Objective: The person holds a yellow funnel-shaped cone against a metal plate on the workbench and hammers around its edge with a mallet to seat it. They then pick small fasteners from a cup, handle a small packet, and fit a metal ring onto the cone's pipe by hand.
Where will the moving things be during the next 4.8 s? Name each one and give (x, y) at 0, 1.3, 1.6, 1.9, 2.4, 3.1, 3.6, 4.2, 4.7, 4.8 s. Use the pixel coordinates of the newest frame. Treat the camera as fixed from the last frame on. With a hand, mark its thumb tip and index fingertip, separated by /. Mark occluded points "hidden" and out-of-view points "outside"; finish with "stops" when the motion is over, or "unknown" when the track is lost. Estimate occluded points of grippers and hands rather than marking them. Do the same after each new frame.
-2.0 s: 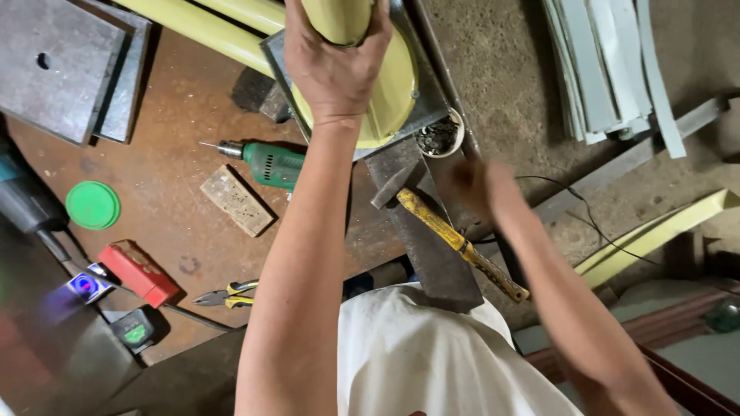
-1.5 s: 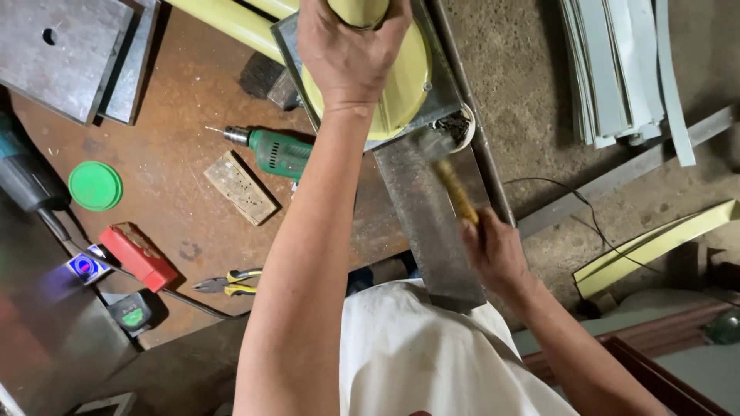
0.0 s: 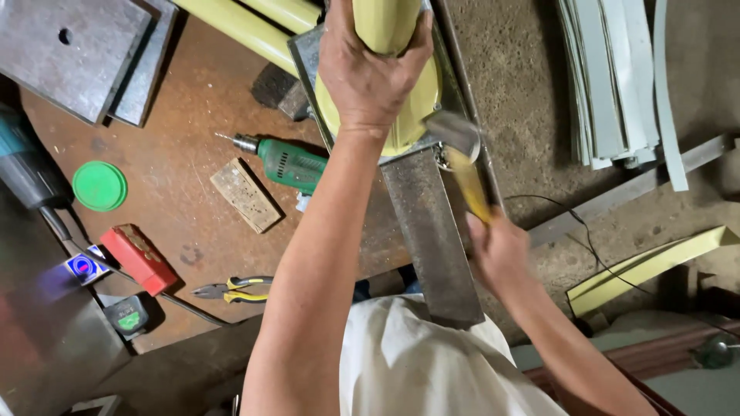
yellow-handled hammer: (471, 185) (457, 187) (452, 198) (455, 191) (480, 196) (488, 194) (449, 188) (451, 187) (444, 232) (441, 230)
yellow cone with long pipe and metal base plate: (386, 79) (384, 80) (387, 79) (388, 80) (383, 83) (383, 79) (382, 79) (387, 75) (365, 90) (346, 102)
left hand: (424, 18)/outside (428, 20)/outside (428, 19)/outside (429, 16)/outside (424, 22)/outside (423, 19)/outside (420, 20)/outside (428, 23)/outside (370, 36)/(328, 20) (323, 56)/(289, 43)
right hand: (471, 216)/(477, 222) (465, 217)/(474, 221) (463, 220)/(472, 220) (468, 216)/(474, 216) (469, 224)/(478, 221) (473, 216)/(469, 219) (458, 217)/(472, 223) (458, 215)/(471, 219) (454, 260)/(475, 255) (451, 257)/(471, 246)

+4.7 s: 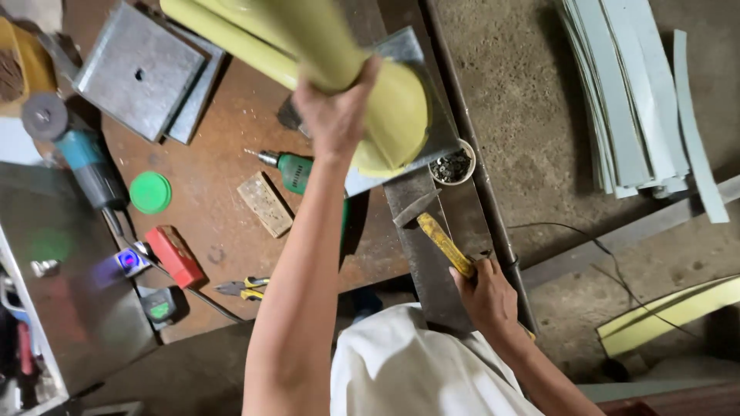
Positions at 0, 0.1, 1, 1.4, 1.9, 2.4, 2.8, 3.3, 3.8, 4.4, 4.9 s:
yellow-handled hammer: (449, 248) (444, 246) (473, 253) stops
yellow cone with long pipe and metal base plate: (372, 106) (354, 110) (245, 303) (231, 309) (258, 277) (224, 173) (172, 122) outside outside outside outside
left hand: (377, 63)/(347, 53) (337, 75)/(314, 66) (165, 397)/(106, 393) (124, 413)/(69, 410) (121, 375)/(67, 370) (61, 183)/(30, 190) (9, 71)/outside outside outside outside (35, 50)/(54, 61)
right hand: (454, 272)/(475, 269) (450, 267)/(469, 258) (334, 310)/(311, 296) (267, 266)/(285, 277) (287, 243)/(301, 252) (281, 166)/(277, 167) (237, 135)/(239, 139) (262, 144)/(265, 150) (189, 40)/(195, 44) (187, 47)/(194, 48) outside

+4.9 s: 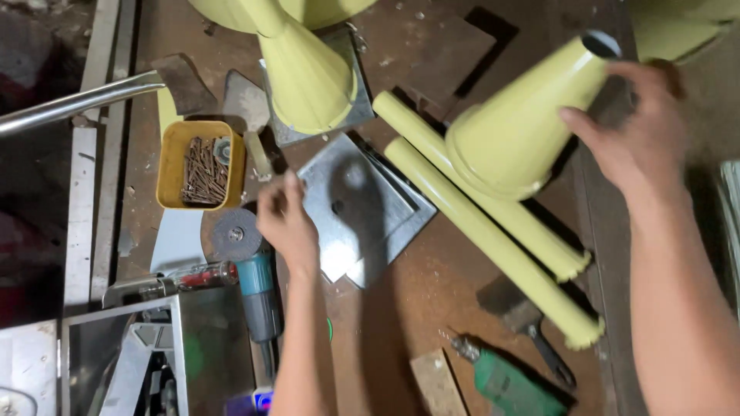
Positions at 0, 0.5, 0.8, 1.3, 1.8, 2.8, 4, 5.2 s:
yellow open-tipped cone: (526, 121) (497, 120) (484, 126) stops
yellow pipe with notched end: (494, 240) (494, 240) (494, 240) (472, 252) (476, 292) (551, 297) (563, 291) (361, 260)
square metal plate with center hole: (341, 208) (341, 208) (341, 208) (341, 208) (341, 208) (329, 196) (403, 374) (391, 347)
left hand: (289, 175)/(292, 180) (418, 347)/(408, 342) (413, 354)/(401, 350) (403, 336)/(391, 332) (426, 375)/(414, 372) (302, 231)/(310, 241) outside outside
right hand: (564, 118)/(608, 78) (512, 79)/(563, 41) (541, 112)/(593, 81) (525, 317)/(538, 284) (501, 350)/(486, 335) outside/(550, 359) outside/(461, 394) (460, 415)/(474, 395)

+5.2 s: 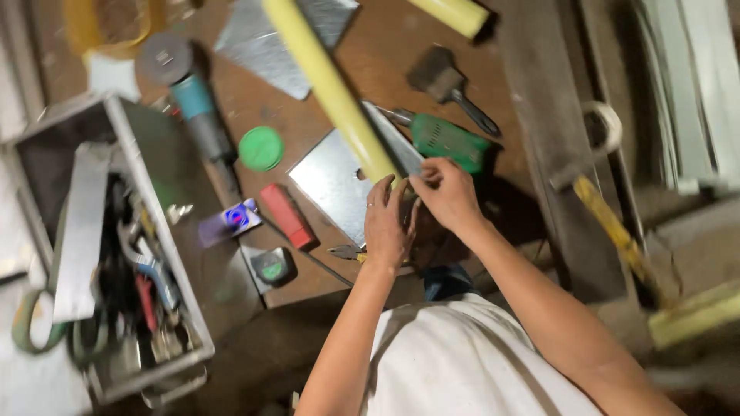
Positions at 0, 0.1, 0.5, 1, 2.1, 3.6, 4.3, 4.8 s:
torn packet of small boxes: hidden hidden hidden hidden hidden (249, 201) (252, 168) (247, 159)
left hand: (417, 204)/(404, 180) (431, 203)/(423, 179) (468, 219)/(479, 203) (483, 188)/(478, 176) (460, 202)/(462, 192) (205, 199)/(220, 196) (205, 164)/(199, 161) (252, 172)/(221, 177)
right hand: (413, 180)/(425, 165) (429, 192)/(437, 183) (469, 208)/(470, 203) (483, 169)/(492, 162) (495, 220)/(492, 208) (238, 187)/(240, 164) (258, 156)/(253, 139) (288, 159)/(288, 144)

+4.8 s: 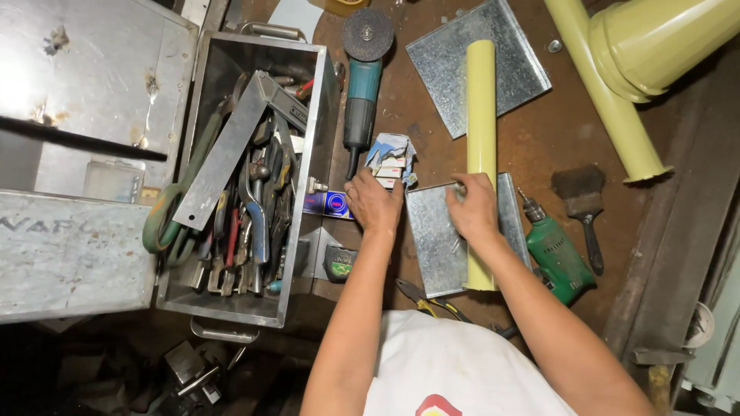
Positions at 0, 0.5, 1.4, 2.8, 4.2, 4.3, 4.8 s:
small blue bearing box: (385, 183) (408, 211) (469, 256) (486, 296) (457, 281) (461, 284) (477, 299)
left hand: (399, 181)/(367, 169) (409, 232)/(377, 192) (475, 248)/(476, 239) (514, 327)/(491, 279) (429, 258)/(468, 264) (431, 258)/(472, 262) (502, 332)/(494, 275)
right hand: (445, 189)/(452, 175) (422, 217)/(415, 201) (487, 271)/(482, 256) (501, 295)/(492, 287) (470, 317)/(467, 268) (474, 316)/(472, 264) (497, 288)/(490, 272)

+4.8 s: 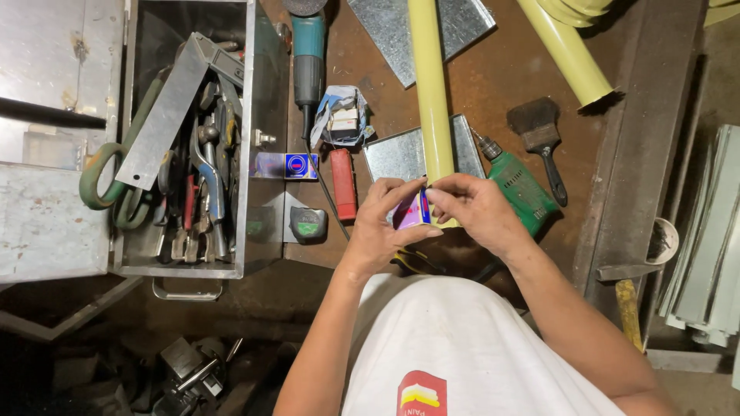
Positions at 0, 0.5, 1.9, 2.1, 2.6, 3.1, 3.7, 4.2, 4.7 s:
small blue bearing box: (414, 210) (425, 221) (410, 158) (397, 132) (401, 136) (384, 172) (388, 172) (403, 181) (300, 191)
left hand: (436, 233)/(424, 180) (438, 238)/(437, 191) (431, 177)/(423, 149) (420, 135)/(410, 116) (420, 148)/(388, 118) (393, 181)/(370, 150) (379, 180)/(369, 148) (379, 195)/(382, 172) (379, 169)/(367, 162)
right hand: (433, 198)/(427, 186) (440, 206)/(429, 210) (431, 146)/(420, 135) (420, 134)/(411, 138) (416, 136)/(418, 125) (397, 177)/(399, 156) (396, 172)/(383, 162) (411, 171)/(394, 176) (416, 166)/(411, 161)

